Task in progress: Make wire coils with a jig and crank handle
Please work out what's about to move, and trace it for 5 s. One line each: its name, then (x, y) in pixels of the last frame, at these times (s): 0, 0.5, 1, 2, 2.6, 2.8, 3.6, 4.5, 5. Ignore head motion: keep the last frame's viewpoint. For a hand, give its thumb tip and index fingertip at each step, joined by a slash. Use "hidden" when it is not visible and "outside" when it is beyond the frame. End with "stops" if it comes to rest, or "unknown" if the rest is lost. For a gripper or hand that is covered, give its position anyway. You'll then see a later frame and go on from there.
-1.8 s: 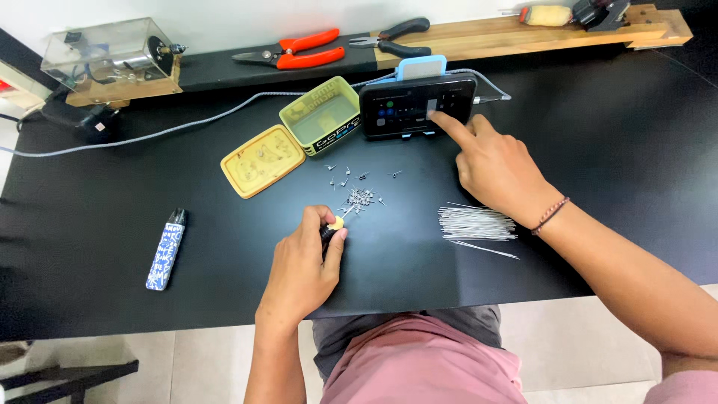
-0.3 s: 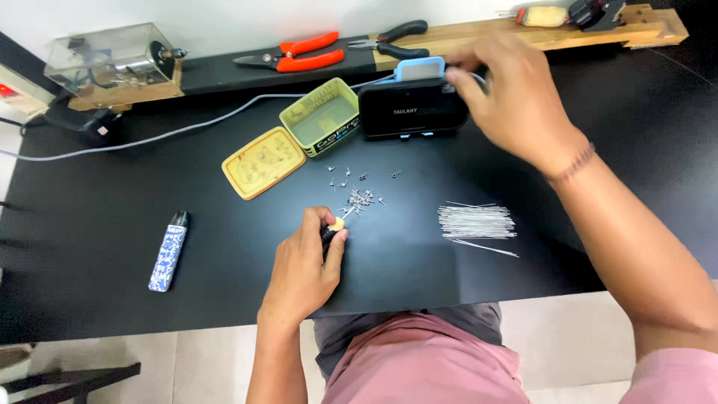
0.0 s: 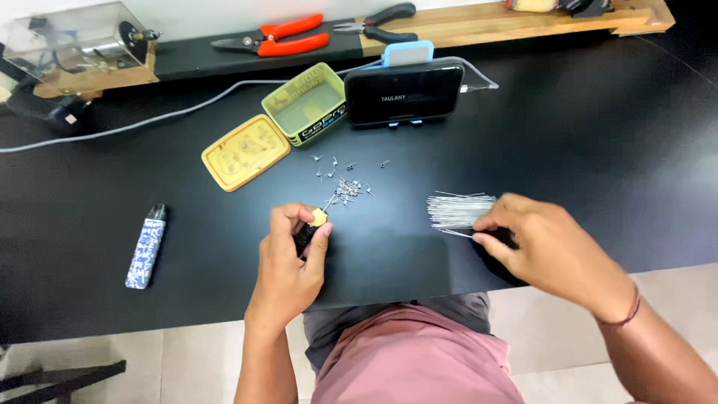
black coiling jig with yellow tip and metal rod: (316, 220) (350, 244) (398, 291) (385, 250) (395, 248) stops
yellow barrel-shaped crank handle: hidden (513, 245) (478, 272) (444, 231) (425, 241) (432, 244) (423, 246) (423, 241) (429, 246)
thin silver wire piece: (458, 233) (453, 233) (416, 282) (408, 253) (415, 259) (413, 264) (405, 263) (403, 254) (408, 246)
left hand: (323, 229)/(310, 222) (363, 256)/(349, 233) (402, 296)/(404, 283) (395, 259)/(396, 246) (404, 256)/(405, 242) (406, 265)/(400, 241) (391, 259)/(413, 237) (390, 256)/(408, 234) (397, 249)/(394, 251)
right hand: (480, 240)/(477, 230) (478, 236)/(476, 239) (434, 261)/(420, 275) (452, 243)/(442, 237) (434, 250)/(429, 235) (432, 244)/(444, 244) (422, 254)/(422, 231) (425, 251)/(428, 229) (432, 225)/(442, 263)

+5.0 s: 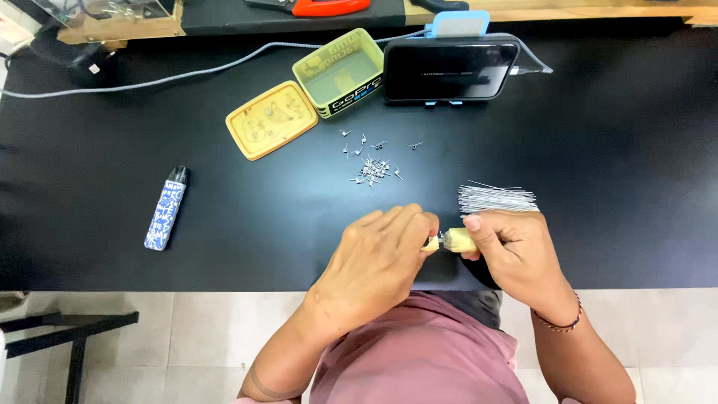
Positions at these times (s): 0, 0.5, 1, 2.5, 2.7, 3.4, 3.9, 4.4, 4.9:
black coiling jig with yellow tip and metal rod: (431, 244) (364, 198) (371, 207) (430, 257) (425, 247) (436, 246) (444, 253) (441, 246) (438, 246)
yellow barrel-shaped crank handle: (461, 239) hidden hidden (521, 279) (508, 271) (467, 244) (473, 248) (469, 241) (466, 244)
thin silver wire piece: hidden (499, 233) (485, 231) (451, 263) (454, 254) (450, 255) (451, 215) (444, 211) (449, 244)
left hand: (429, 240)/(426, 242) (356, 208)/(354, 200) (379, 219)/(366, 203) (436, 267)/(447, 251) (426, 257)/(440, 242) (443, 256)/(448, 239) (447, 264)/(444, 239) (441, 249)/(446, 241) (434, 249)/(459, 232)
right hand: (469, 218)/(473, 258) (510, 241)/(505, 229) (504, 240)/(506, 244) (470, 272)/(458, 265) (477, 268)/(456, 254) (483, 249)/(481, 249) (485, 231)/(502, 262) (482, 227)/(498, 252) (479, 218)/(475, 259)

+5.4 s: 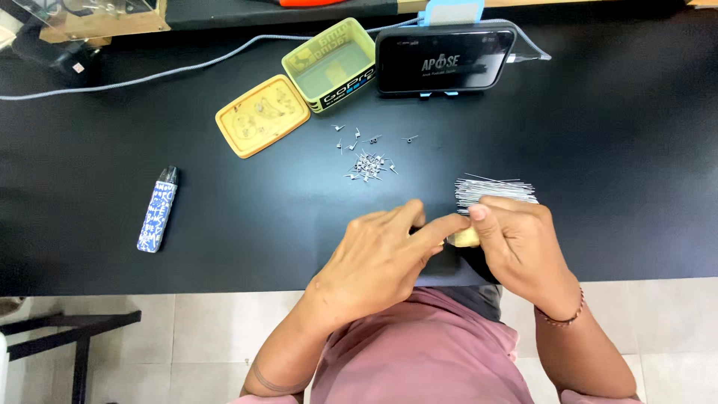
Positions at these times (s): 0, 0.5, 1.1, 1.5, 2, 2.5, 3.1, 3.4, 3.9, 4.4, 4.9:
black coiling jig with yellow tip and metal rod: (441, 242) (435, 237) (353, 194) (370, 199) (429, 284) (434, 282) (418, 235) (423, 236) (432, 235) (439, 239) (436, 234)
yellow barrel-shaped crank handle: (464, 237) (465, 232) hidden hidden hidden hidden (486, 221) (483, 227) (466, 230) (468, 234) (464, 228)
thin silver wire piece: hidden hidden (483, 226) (455, 281) (455, 284) (453, 276) (446, 245) (446, 243) (454, 265) (450, 245) (444, 242)
left hand: (430, 242)/(462, 218) (424, 236)/(433, 229) (349, 204)/(346, 189) (380, 212)/(364, 195) (430, 286)/(437, 275) (437, 286)/(441, 276) (426, 249)/(432, 232) (432, 246)/(435, 231) (439, 244)/(441, 228) (438, 244)/(452, 226) (432, 237)/(447, 219)
right hand: (476, 209)/(479, 247) (477, 208)/(482, 252) (487, 262)/(501, 232) (474, 287)/(476, 288) (472, 263)/(468, 273) (474, 256)/(463, 271) (493, 242)/(480, 243) (479, 247)/(494, 220) (469, 241)/(470, 216) (472, 250)/(482, 233) (471, 245)/(478, 228)

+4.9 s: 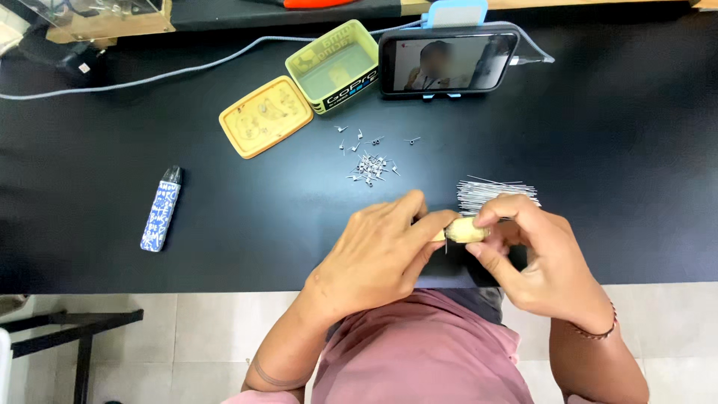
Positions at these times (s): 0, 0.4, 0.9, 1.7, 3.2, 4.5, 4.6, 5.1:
black coiling jig with yellow tip and metal rod: (439, 236) (438, 235) (439, 236) (443, 236) (359, 194) (433, 291) (433, 291) (435, 282)
thin silver wire piece: hidden hidden hidden hidden (485, 216) (461, 274) (461, 273) (453, 279)
left hand: (434, 239)/(450, 221) (430, 238)/(455, 215) (432, 239)/(447, 223) (444, 248)/(469, 215) (354, 205)/(350, 198) (436, 297)/(441, 283) (434, 295)/(443, 285) (435, 290)/(449, 270)
right hand: (474, 247)/(481, 230) (475, 219)/(455, 200) (472, 227)/(471, 209) (483, 197)/(490, 254) (516, 220)/(509, 217) (484, 255)/(463, 273) stops

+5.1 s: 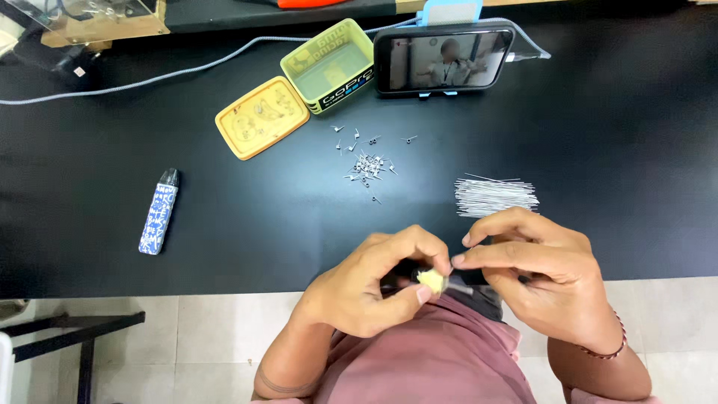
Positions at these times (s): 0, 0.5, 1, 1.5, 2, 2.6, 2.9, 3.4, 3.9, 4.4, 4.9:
black coiling jig with yellow tip and metal rod: (430, 281) (413, 239) (427, 239) (439, 242) (429, 236) (432, 236) (432, 232) (431, 229) (431, 231) (361, 188) (380, 205)
yellow barrel-shaped crank handle: hidden (486, 224) (463, 236) (469, 236) (461, 232) (462, 229) (461, 226) (460, 222) (462, 226) hidden hidden
thin silver wire piece: (448, 277) (445, 250) (442, 243) (447, 210) (443, 259) (443, 221) (440, 236) (440, 232) (444, 227) hidden hidden
thin silver wire piece: hidden hidden hidden hidden hidden hidden hidden hidden hidden (481, 217) (502, 213)
left hand: (429, 289)/(443, 269) (425, 254)/(427, 235) (437, 248)/(437, 235) (440, 253)/(439, 232) (435, 247)/(431, 228) (434, 242)/(425, 231) (427, 237)/(444, 221) (428, 234)/(440, 216) (433, 234)/(425, 229) (331, 207)/(345, 196) (389, 219)/(379, 193)
right hand: (483, 250)/(458, 266) (500, 242)/(480, 243) (473, 245)/(477, 233) (481, 228)/(504, 254) (466, 240)/(467, 229) (475, 218)/(482, 237) (463, 245)/(468, 224) (467, 238)/(475, 218) (468, 222)/(472, 226) (498, 227)/(496, 218) (518, 216)/(514, 216)

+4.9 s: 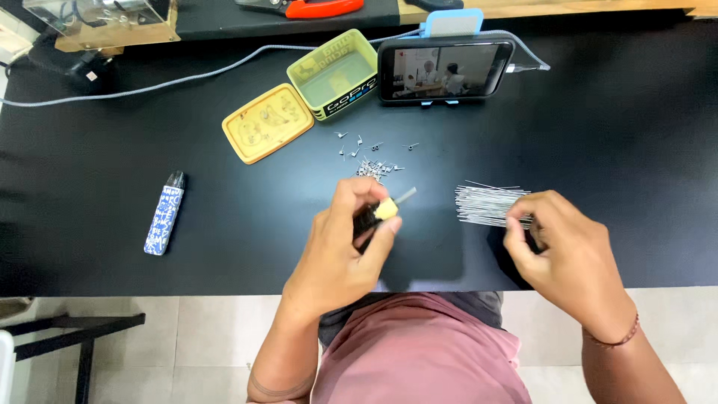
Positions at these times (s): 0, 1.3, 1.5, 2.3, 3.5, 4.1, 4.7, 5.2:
black coiling jig with yellow tip and metal rod: (384, 210) (424, 250) (417, 239) (433, 239) (441, 242) (444, 244) (432, 238) (366, 195)
yellow barrel-shaped crank handle: hidden (516, 275) (485, 242) (467, 234) (470, 240) (468, 238) (465, 234) (504, 244)
thin silver wire piece: (503, 220) (445, 253) (445, 248) (453, 268) (453, 238) (449, 237) (445, 236) hidden
left hand: (392, 223)/(383, 198) (429, 260)/(439, 244) (420, 252)/(431, 234) (437, 250)/(441, 233) (439, 250)/(448, 229) (437, 248)/(471, 218) (432, 247)/(432, 229) (363, 207)/(357, 192)
right hand: (519, 223)/(515, 222) (463, 264)/(449, 260) (492, 255)/(463, 249) (472, 247)/(472, 222) (487, 218)/(496, 257) (486, 212)/(484, 251) (467, 235)/(465, 230) (505, 235)/(504, 220)

